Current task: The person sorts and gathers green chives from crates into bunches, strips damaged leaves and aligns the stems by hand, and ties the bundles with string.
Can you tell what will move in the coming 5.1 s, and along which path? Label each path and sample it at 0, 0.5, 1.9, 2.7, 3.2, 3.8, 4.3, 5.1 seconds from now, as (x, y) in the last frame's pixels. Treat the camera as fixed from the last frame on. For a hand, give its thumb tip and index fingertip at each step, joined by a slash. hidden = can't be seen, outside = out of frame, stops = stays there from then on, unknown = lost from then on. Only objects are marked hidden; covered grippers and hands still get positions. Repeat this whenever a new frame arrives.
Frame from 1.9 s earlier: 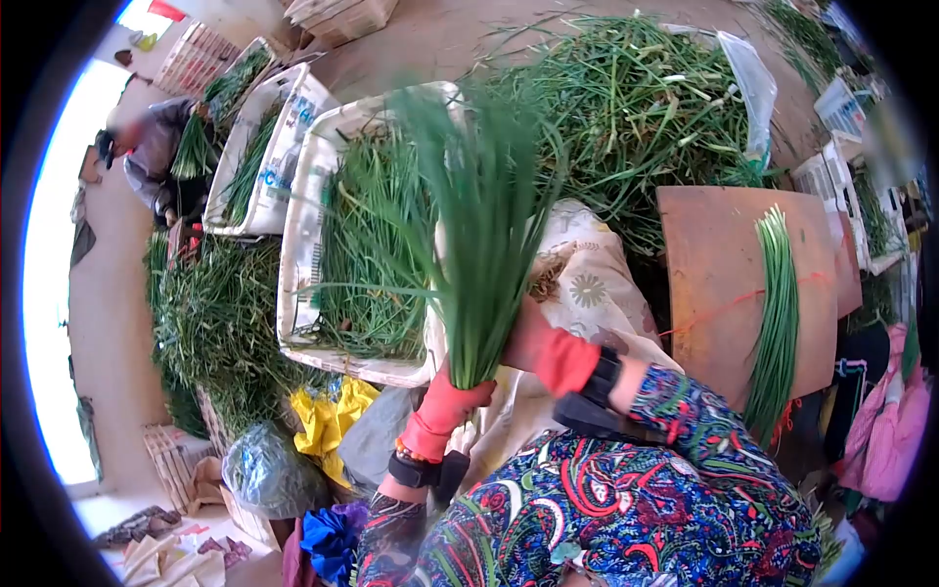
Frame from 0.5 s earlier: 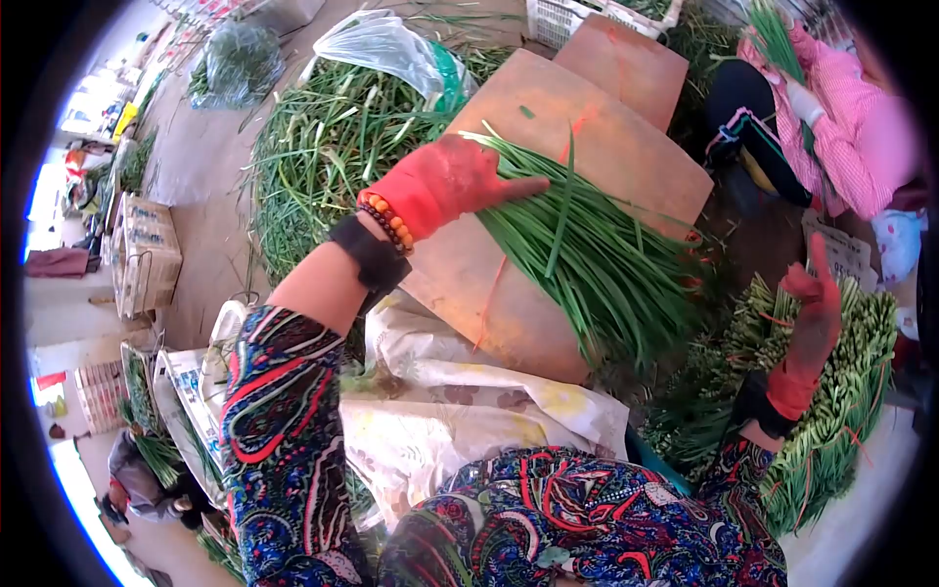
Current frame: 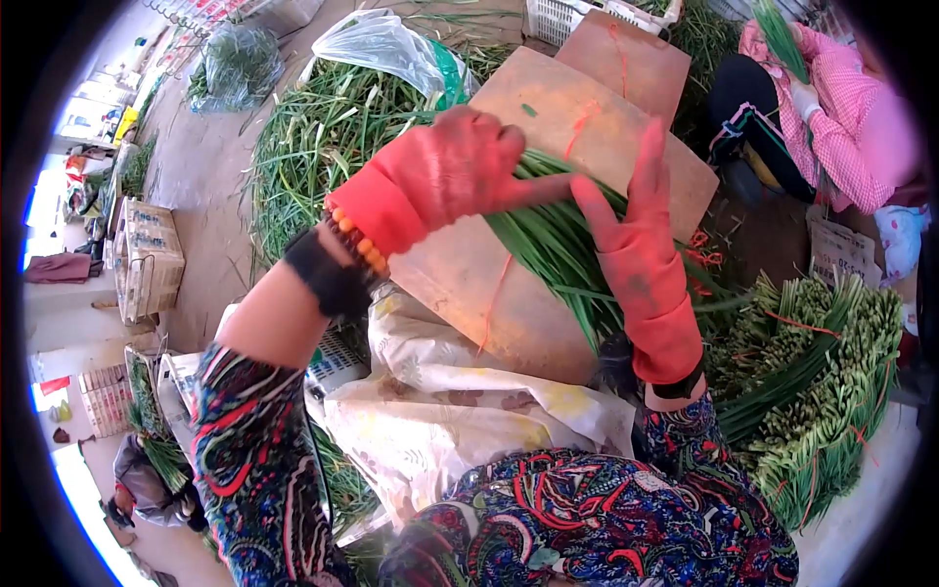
bunch of green chives: (565, 247) (554, 229) (524, 183) stops
bunch of green chives: hidden hidden (255, 413) (260, 385) (254, 398) (245, 488) (256, 443) (248, 560)
left hand: (504, 166)/(553, 169) (521, 219)/(563, 192) (288, 427)/(270, 423) (287, 397)/(260, 400) (295, 413)/(261, 412) (277, 476)/(264, 474) (333, 455)/(302, 446) outside/(226, 558)
right hand: (574, 195)/(648, 128) (563, 217)/(593, 173) (286, 370)/(266, 326) (252, 375)/(256, 372) (234, 363)/(240, 385) (233, 493)/(207, 470) (211, 437)/(200, 406) (208, 546)/(192, 511)

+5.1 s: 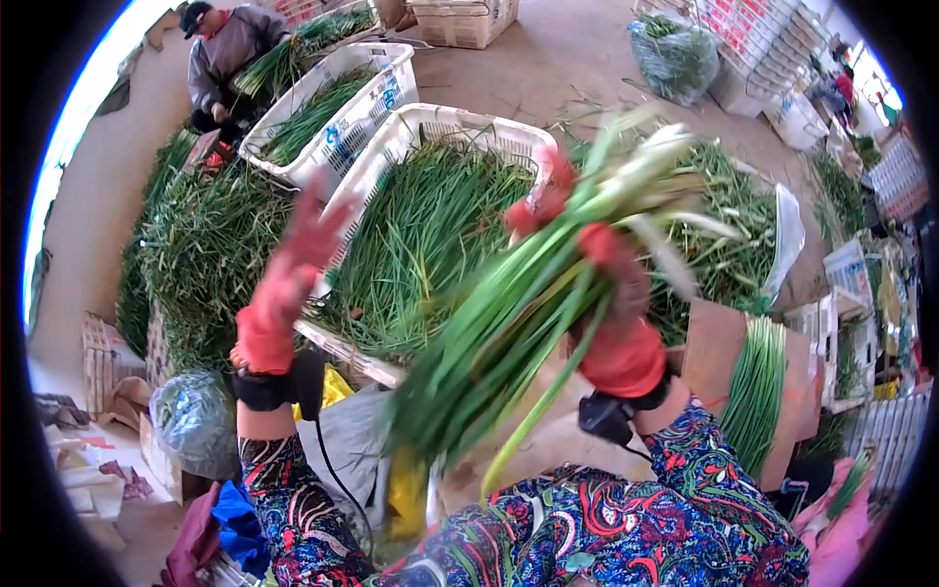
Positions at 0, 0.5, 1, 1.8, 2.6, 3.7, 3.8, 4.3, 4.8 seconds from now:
bunch of green chives: (528, 293) (577, 381) (592, 378) (616, 297) (526, 347) (507, 338) (506, 339) (504, 335) (532, 326)
left hand: (315, 276)/(332, 190) (526, 398)/(561, 397) (558, 373)/(584, 385) (580, 372)/(554, 251) (477, 435)/(485, 414) (479, 422)/(481, 401) (477, 421)/(479, 403) (472, 419)/(474, 401) (479, 415)/(481, 404)
right hand: (612, 231)/(564, 166) (662, 286)/(637, 296) (632, 242)/(604, 222) (613, 301)/(571, 270) (642, 252)/(631, 235) (655, 239)/(638, 234) (657, 236)/(642, 233) (560, 318)/(550, 299) (622, 258)/(608, 260)

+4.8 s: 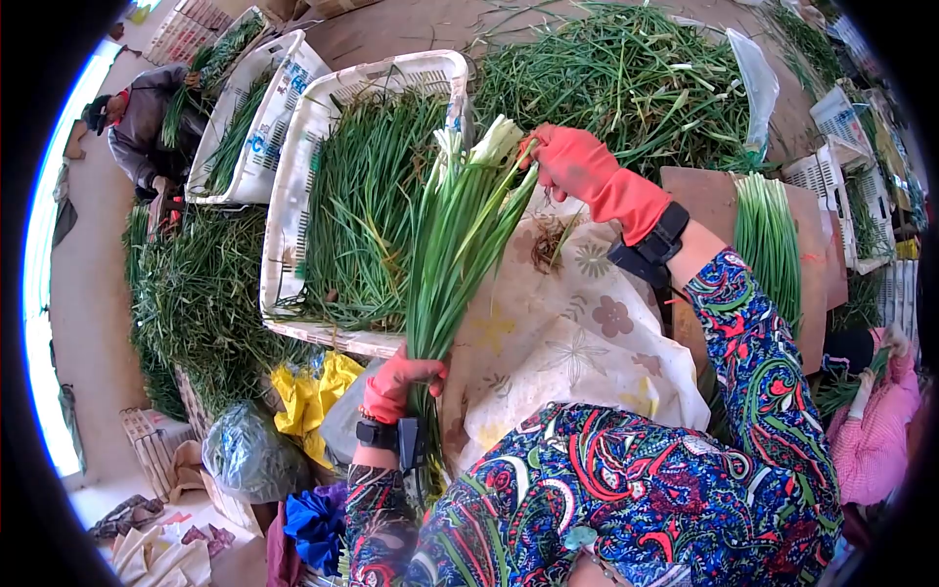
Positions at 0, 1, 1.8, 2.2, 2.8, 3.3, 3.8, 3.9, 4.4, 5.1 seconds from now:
bunch of green chives: (455, 257) (436, 282) (442, 280) (439, 283) (440, 285) (437, 284) (451, 283) stops
left hand: (438, 367)/(441, 354) (439, 381)/(438, 373) (440, 378)/(437, 370) (437, 381)/(436, 372) (436, 382)/(434, 373) (442, 382)/(437, 361) (440, 380)/(432, 349) (439, 380)/(430, 349) (440, 381)/(430, 347) (441, 387)/(437, 372)
right hand: (536, 146)/(522, 154) (644, 93)/(628, 90) (493, 201)/(500, 184) (579, 173)/(582, 163) (644, 119)/(630, 114) (459, 311)/(461, 323) (492, 219)/(500, 179) (492, 223)/(493, 190) (648, 97)/(653, 89) (631, 101)/(620, 91)

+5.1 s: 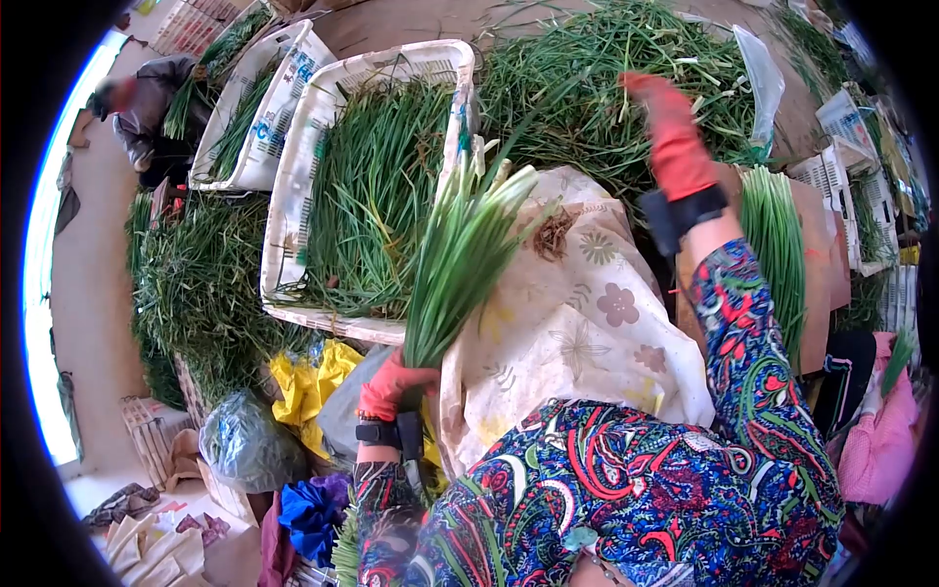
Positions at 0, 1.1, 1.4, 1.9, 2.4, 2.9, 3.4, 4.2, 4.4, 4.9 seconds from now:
left hand: (438, 374)/(434, 358) (436, 377)/(434, 363) (439, 377)/(435, 362) (437, 377)/(436, 360) (439, 370)/(434, 348) (441, 366)/(437, 341) (441, 367)/(436, 335) (434, 381)/(429, 355) (426, 389)/(422, 363) (428, 383)/(422, 350)
right hand: (636, 88)/(626, 78) (699, 102)/(689, 90) (500, 189)/(500, 208) (677, 94)/(652, 88) (505, 145)/(494, 154) (623, 101)/(608, 94) (522, 200)/(511, 199) (495, 180)/(499, 180) (543, 126)/(540, 121) (565, 230)/(536, 255)

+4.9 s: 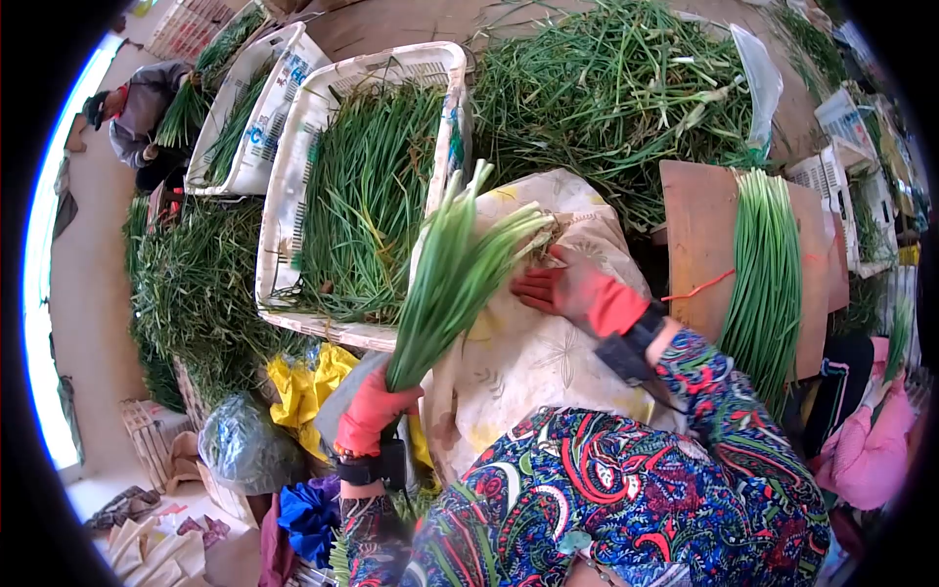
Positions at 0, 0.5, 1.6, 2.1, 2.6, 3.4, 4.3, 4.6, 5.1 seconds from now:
bunch of green chives: (452, 291) (504, 328) (474, 373) (481, 362) (481, 367) (479, 360) (490, 365) (486, 359) (483, 372)
left hand: (419, 391)/(414, 358) (428, 365)/(428, 306) (446, 398)/(468, 381) (441, 401)/(461, 379) (439, 407)/(467, 382) (452, 400)/(463, 378) (481, 419)/(479, 376) (476, 418)/(472, 373) (451, 384)/(464, 369)
right hand: (556, 237)/(527, 261) (555, 205)/(486, 215) (517, 328)/(508, 321) (593, 159)/(567, 131) (602, 116)/(597, 110) (572, 138)/(565, 109) (488, 242)/(487, 247) (629, 58)/(626, 33) (460, 287)/(479, 287)

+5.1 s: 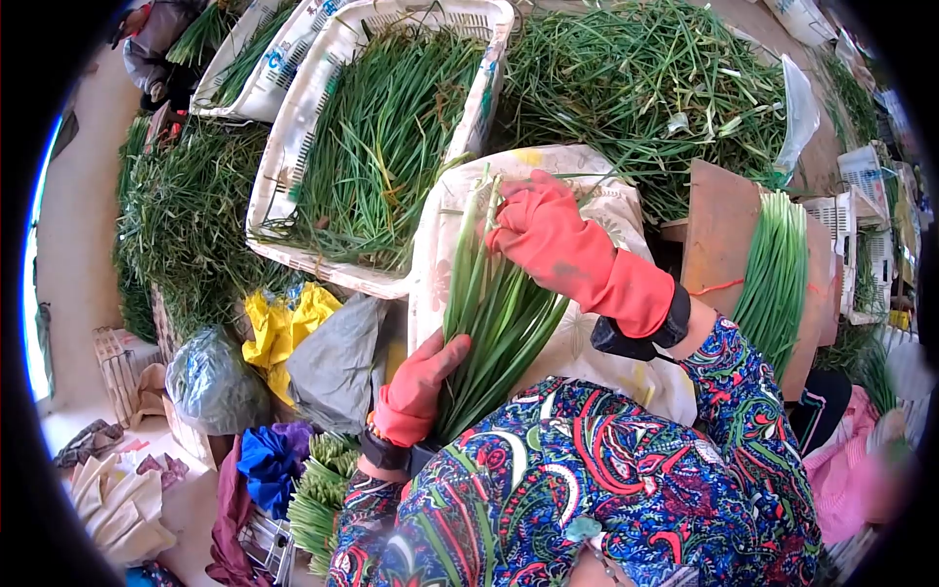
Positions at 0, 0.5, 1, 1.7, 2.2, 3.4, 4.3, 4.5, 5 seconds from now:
bunch of green chives: (496, 330) (518, 312) (518, 319) (495, 300) (526, 277) (561, 172) (497, 154) (490, 151) (467, 152)
left hand: (460, 338)/(472, 324) (477, 346)/(488, 332) (461, 348)/(471, 337) (452, 328)/(461, 311) (475, 318)/(479, 272) (523, 199)/(576, 208) (500, 273)/(495, 250) (480, 270)/(475, 242) (449, 243)/(446, 227)
right hand: (487, 235)/(505, 239) (585, 123)/(578, 88) (614, 97)/(618, 92) (562, 196)/(527, 208) (608, 75)/(540, 70) (499, 362)/(468, 313) (488, 202)/(502, 160) (480, 206)/(482, 211) (625, 60)/(616, 59)

